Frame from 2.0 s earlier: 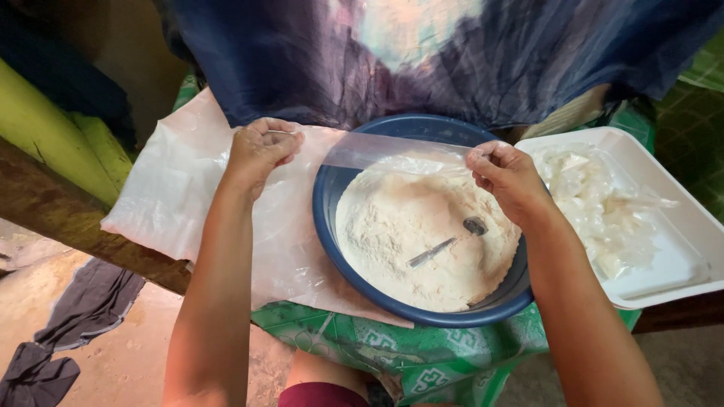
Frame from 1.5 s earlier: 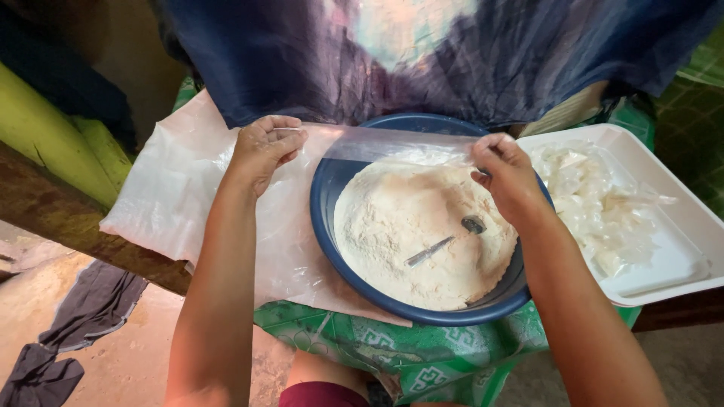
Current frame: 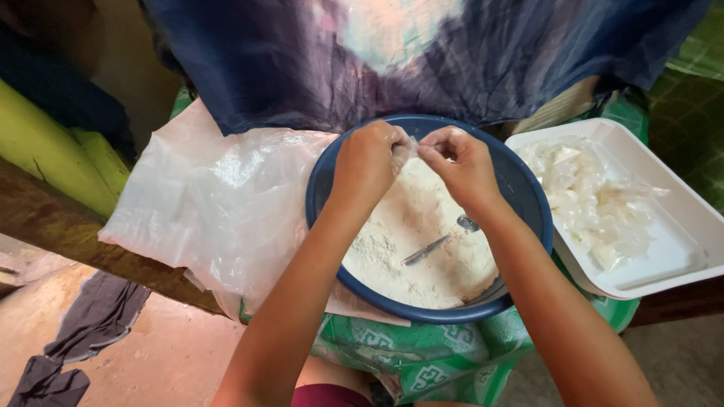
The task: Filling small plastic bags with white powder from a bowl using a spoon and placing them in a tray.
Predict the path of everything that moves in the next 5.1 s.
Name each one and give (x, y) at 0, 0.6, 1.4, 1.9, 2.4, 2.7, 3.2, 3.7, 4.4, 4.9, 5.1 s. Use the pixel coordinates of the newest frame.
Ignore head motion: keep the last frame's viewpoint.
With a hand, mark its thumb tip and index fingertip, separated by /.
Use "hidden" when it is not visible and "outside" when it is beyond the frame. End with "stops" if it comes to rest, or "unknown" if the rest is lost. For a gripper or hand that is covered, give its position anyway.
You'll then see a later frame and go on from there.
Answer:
metal spoon: (441, 241) (421, 257) (424, 188) (447, 162) (454, 167) (441, 197) (434, 201) (431, 204) (434, 202) (426, 202) (433, 193)
small clear plastic bag: (413, 148) (301, 113) (359, 154) (360, 159) (365, 165) (364, 162) (378, 163) (384, 150) (381, 152) (344, 127) (384, 123)
left hand: (402, 150)/(408, 146) (302, 117)/(308, 115) (371, 164)/(377, 158) (376, 170)/(382, 161) (377, 172)/(383, 159) (387, 174)/(391, 159) (400, 172)/(403, 164) (405, 185)/(413, 171) (410, 176)/(409, 180) (336, 120)/(337, 120) (385, 110)/(393, 116)
right hand: (419, 149)/(422, 141) (425, 264)/(428, 249) (438, 155)/(440, 169) (480, 135)/(467, 145) (482, 140)/(470, 153) (451, 163)/(447, 175) (423, 184)/(425, 188) (423, 187)/(421, 187) (428, 179)/(428, 179) (431, 170)/(435, 192) (447, 155)/(443, 180)

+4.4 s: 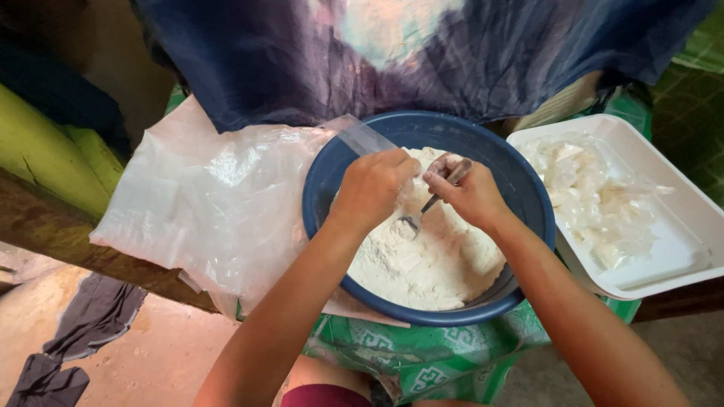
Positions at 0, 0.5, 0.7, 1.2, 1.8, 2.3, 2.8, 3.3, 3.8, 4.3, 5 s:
metal spoon: (433, 200) (425, 200) (433, 191) (473, 148) (436, 142) (434, 130) (432, 184) (472, 129) (445, 122) (447, 234) (442, 246)
small clear plastic bag: (379, 149) (341, 124) (382, 119) (370, 147) (347, 182) (353, 189) (358, 184) (359, 184) (370, 178) (381, 163) (421, 139)
left hand: (408, 173)/(407, 178) (332, 116)/(334, 117) (383, 106)/(391, 112) (392, 170)/(395, 143) (401, 166)/(401, 155) (393, 164)/(388, 155) (384, 157)/(382, 146) (387, 161)/(386, 151) (388, 161)/(384, 152) (386, 117)/(382, 103) (417, 78)/(408, 64)
right hand: (427, 177)/(428, 176) (431, 168)/(434, 190) (447, 152)/(442, 178) (517, 119)/(494, 136) (446, 97)/(455, 118) (440, 78)/(454, 100) (444, 153)/(443, 170) (510, 93)/(494, 110) (460, 87)/(459, 106) (457, 243)/(447, 239) (441, 80)/(448, 78)

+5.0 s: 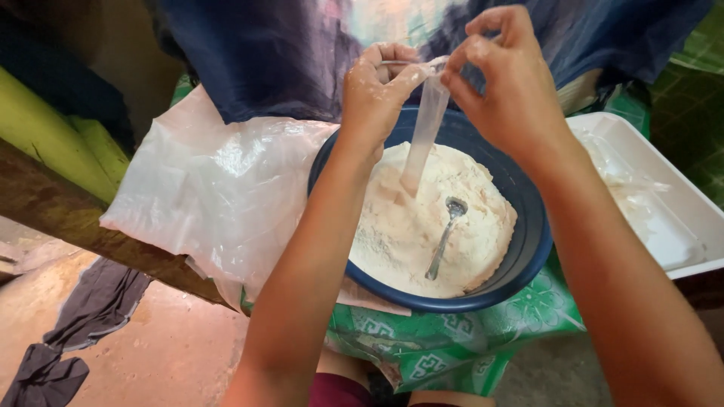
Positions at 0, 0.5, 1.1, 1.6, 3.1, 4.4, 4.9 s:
small clear plastic bag: (425, 130) (442, 118) (398, 146) (414, 162) (412, 146) (622, 118) hidden
left hand: (423, 70)/(414, 56) (424, 150)/(419, 156) (383, 155)/(386, 142) (407, 148)/(417, 149) (419, 135)/(420, 136) (408, 132)/(410, 133) (341, 100)/(335, 90)
right hand: (447, 72)/(454, 69) (491, 78)/(498, 70) (413, 153)/(418, 161) (424, 156)/(420, 161) (427, 147)/(434, 143) (587, 111)/(644, 114) (452, 147)/(455, 126)

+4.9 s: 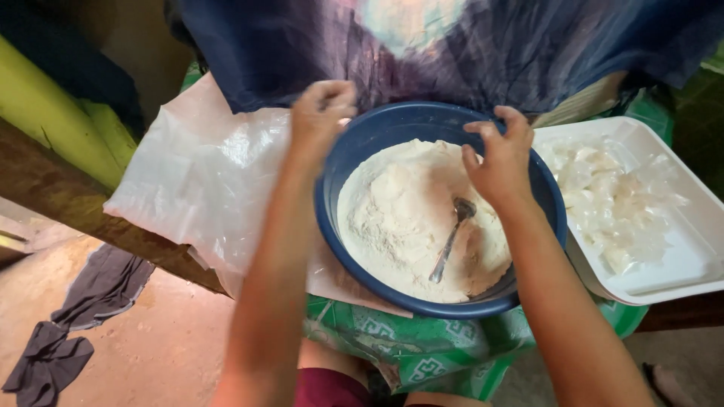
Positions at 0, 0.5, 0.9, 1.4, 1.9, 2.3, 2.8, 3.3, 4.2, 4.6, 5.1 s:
metal spoon: (451, 239) (451, 239) (451, 239) (451, 239) (451, 239) (451, 239) (451, 239) (438, 233) (419, 171) (461, 140) (461, 137)
small clear plastic bag: hidden hidden (302, 91) (438, 136) (449, 121) (316, 62) (376, 154) (333, 151) (357, 152) (357, 158) (349, 166)
left hand: (354, 97)/(349, 86) (276, 142)/(273, 134) (315, 58)/(303, 56) (438, 154)/(450, 104) (424, 125)/(420, 98) (256, 57)/(229, 51) (388, 148)/(402, 146) (393, 149)/(402, 142) (386, 137)/(390, 131) (383, 143)/(390, 133) (394, 152)/(399, 140)
right hand: (466, 149)/(471, 128) (459, 152)/(460, 139) (458, 151)/(455, 142) (445, 142)/(456, 110) (474, 131)/(478, 125) (448, 143)/(456, 122) (437, 206)/(434, 200) (446, 238)/(443, 234) (449, 148)/(444, 156) (505, 113)/(486, 123) (499, 112)/(482, 122)

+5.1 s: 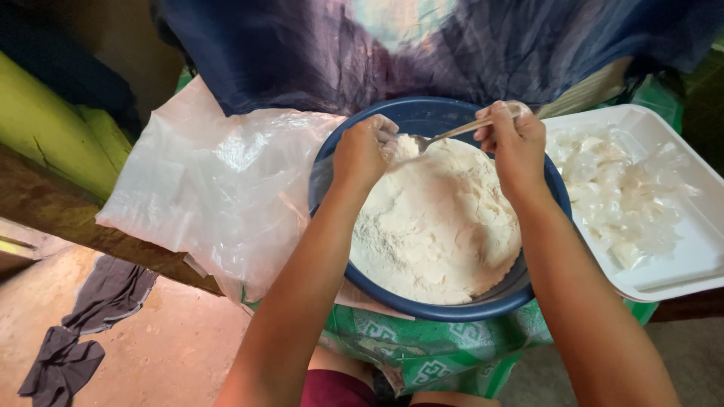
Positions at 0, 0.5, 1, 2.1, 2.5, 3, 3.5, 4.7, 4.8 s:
metal spoon: (458, 131) (419, 143) (440, 114) (439, 110) (458, 136) (432, 222) stops
small clear plastic bag: (345, 164) (363, 179) (380, 169) (392, 160) (390, 161) (402, 143) (413, 103) (405, 133) (413, 126)
left hand: (391, 148)/(395, 135) (400, 158)/(399, 149) (403, 151)/(396, 146) (407, 139)/(392, 140) (390, 146)/(392, 137) (402, 127)/(397, 113) (425, 125)/(431, 110) (396, 119)/(402, 112) (402, 108)/(409, 103)
right hand: (498, 103)/(480, 114) (423, 86)/(435, 101) (449, 52)/(467, 69) (466, 64)/(461, 83) (457, 98)/(455, 110) (416, 139)/(419, 132) (423, 57)/(431, 57) (404, 154)/(398, 166) (402, 158)/(402, 182)

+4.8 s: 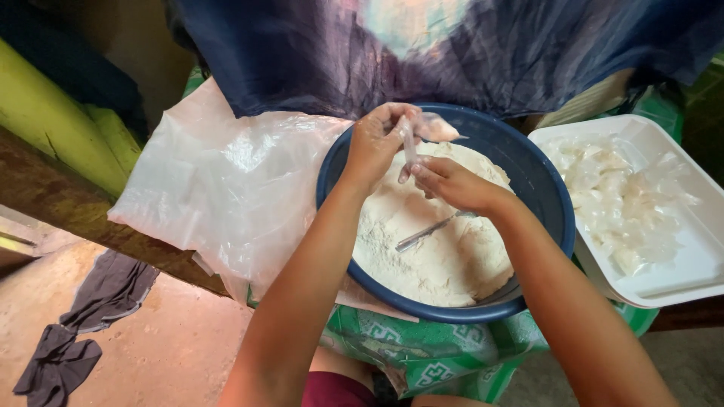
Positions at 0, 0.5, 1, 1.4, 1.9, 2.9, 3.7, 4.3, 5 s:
clear plastic bags: hidden hidden hidden hidden hidden hidden hidden (272, 127) (324, 94)
left hand: (410, 113)/(417, 109) (416, 143)/(418, 122) (422, 136)/(424, 130) (442, 139)/(440, 135) (432, 127)/(427, 132) (417, 137)/(419, 138) (336, 131)/(332, 112) (252, 94)/(247, 108) (294, 54)/(290, 55)
right hand: (410, 162)/(409, 186) (432, 145)/(438, 107) (424, 142)/(435, 149) (441, 134)/(452, 134) (440, 129)/(444, 130) (658, 128)/(671, 117) (432, 197)/(428, 186) (433, 198)/(426, 189) (421, 184)/(421, 168)

